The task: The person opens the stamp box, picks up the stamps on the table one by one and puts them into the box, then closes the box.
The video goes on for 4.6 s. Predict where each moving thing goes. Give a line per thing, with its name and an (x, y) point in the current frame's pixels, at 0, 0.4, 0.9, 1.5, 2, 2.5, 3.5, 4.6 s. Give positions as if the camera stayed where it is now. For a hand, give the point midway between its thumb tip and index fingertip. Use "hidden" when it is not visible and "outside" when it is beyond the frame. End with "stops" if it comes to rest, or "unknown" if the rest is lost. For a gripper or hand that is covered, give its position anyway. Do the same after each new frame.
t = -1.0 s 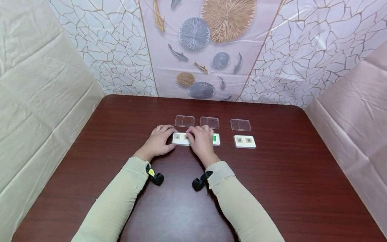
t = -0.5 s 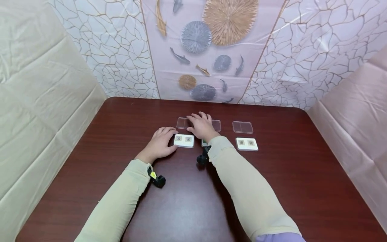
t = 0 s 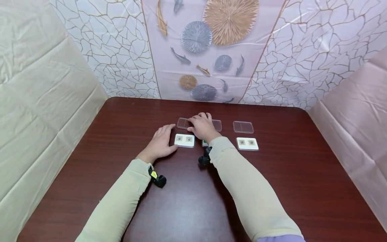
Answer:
clear plastic lid: (186, 124) (185, 130) (185, 138) stops
left hand: (181, 135) (181, 134) (181, 138) (182, 139) (183, 138) (183, 137) (192, 137) (207, 140)
right hand: (191, 125) (191, 133) (189, 139) (190, 140) (190, 141) (190, 141) (215, 122) (217, 132)

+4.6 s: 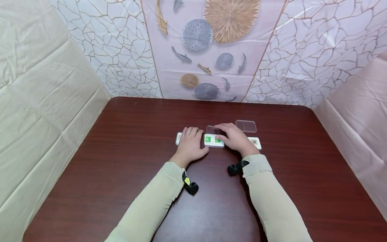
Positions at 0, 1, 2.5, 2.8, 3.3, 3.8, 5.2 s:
clear plastic lid: (215, 130) (214, 139) stops
clear plastic lid: (246, 126) (246, 126) (246, 126) (246, 126) (246, 126) (250, 136) (250, 143)
left hand: (209, 139) (210, 139) (219, 140) (231, 142) (238, 144) stops
right hand: (219, 131) (217, 139) (243, 128) (255, 123) (253, 126) (258, 137) (257, 145)

